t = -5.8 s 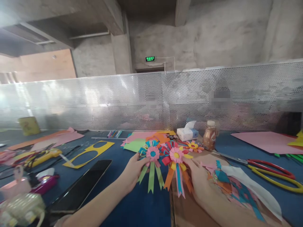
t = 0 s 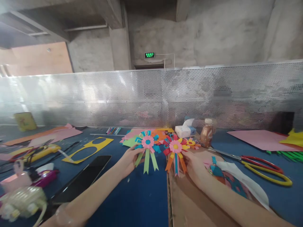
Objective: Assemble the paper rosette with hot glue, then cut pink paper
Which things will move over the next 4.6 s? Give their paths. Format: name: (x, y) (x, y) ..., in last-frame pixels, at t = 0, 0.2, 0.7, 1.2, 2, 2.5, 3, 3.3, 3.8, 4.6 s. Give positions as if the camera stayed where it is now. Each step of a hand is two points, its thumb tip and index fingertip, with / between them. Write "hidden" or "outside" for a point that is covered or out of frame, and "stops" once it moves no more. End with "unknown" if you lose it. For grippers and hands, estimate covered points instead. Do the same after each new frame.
blue paper rosette with green tails: (148, 144) (153, 148) (154, 148) (155, 149) (155, 153) (157, 157) (157, 158) (157, 158) (156, 156) (155, 156)
red paper rosette with orange tails: (176, 148) (175, 148) hidden hidden (185, 141) stops
left hand: (145, 149)/(143, 145) (151, 154)/(149, 149) (151, 153)/(151, 149) (152, 154)/(151, 149) (156, 158)/(157, 156) (159, 161)/(158, 157) (160, 163)/(159, 161) (159, 163)/(157, 160) (158, 160)/(157, 159) (151, 151)/(150, 153)

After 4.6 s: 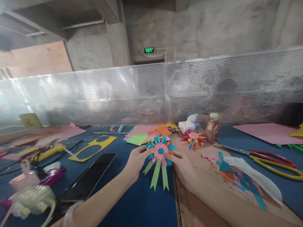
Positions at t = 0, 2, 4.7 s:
blue paper rosette with green tails: (160, 153) (185, 136) (189, 141)
right hand: (165, 154)/(165, 156) (187, 134)/(187, 137) outside

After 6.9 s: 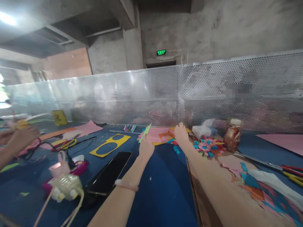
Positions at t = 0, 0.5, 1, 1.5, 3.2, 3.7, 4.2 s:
notched pink paper sheet: (157, 134) (153, 132) (154, 133) (187, 102) (154, 158) (163, 203) hidden
light green paper piece: (145, 132) (132, 125) (128, 123) (150, 131) hidden (150, 152) hidden
left hand: (150, 142)/(149, 133) (142, 139)/(138, 130) (141, 138)/(135, 128) (153, 145)/(154, 138) unknown
right hand: (175, 128)/(175, 127) (150, 138)/(152, 135) (153, 133)/(155, 131) (192, 106)/(191, 102) (150, 139)/(138, 130) (176, 164)/(177, 161) unknown

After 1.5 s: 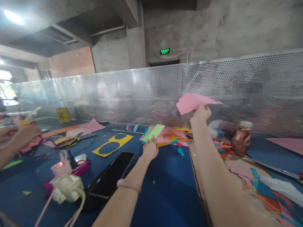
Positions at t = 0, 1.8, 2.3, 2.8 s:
notched pink paper sheet: (194, 103) (163, 165) (173, 218) hidden
light green paper piece: (154, 132) hidden (156, 155) hidden
right hand: (198, 106)/(197, 102) (156, 142)/(143, 132) (183, 170)/(184, 165) unknown

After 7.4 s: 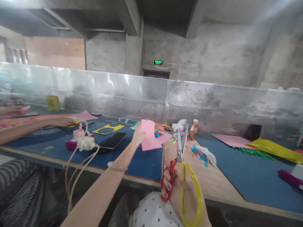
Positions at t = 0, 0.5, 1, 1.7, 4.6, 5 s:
notched pink paper sheet: (151, 136) (155, 123) (155, 119) (167, 136) (140, 148) (140, 148)
scissors with red and yellow handles: (180, 165) (185, 165) (185, 185) (186, 190) (176, 157) (177, 156)
left hand: (146, 132)/(145, 127) (149, 119)/(148, 116) (143, 113)/(142, 112) (152, 121)/(155, 116) (143, 131)/(145, 130) (142, 124)/(142, 125)
right hand: (179, 179)/(169, 169) (173, 168)/(171, 163) (176, 205)/(174, 194) (177, 209)/(177, 203) (185, 161)/(182, 160) (185, 160)/(183, 160)

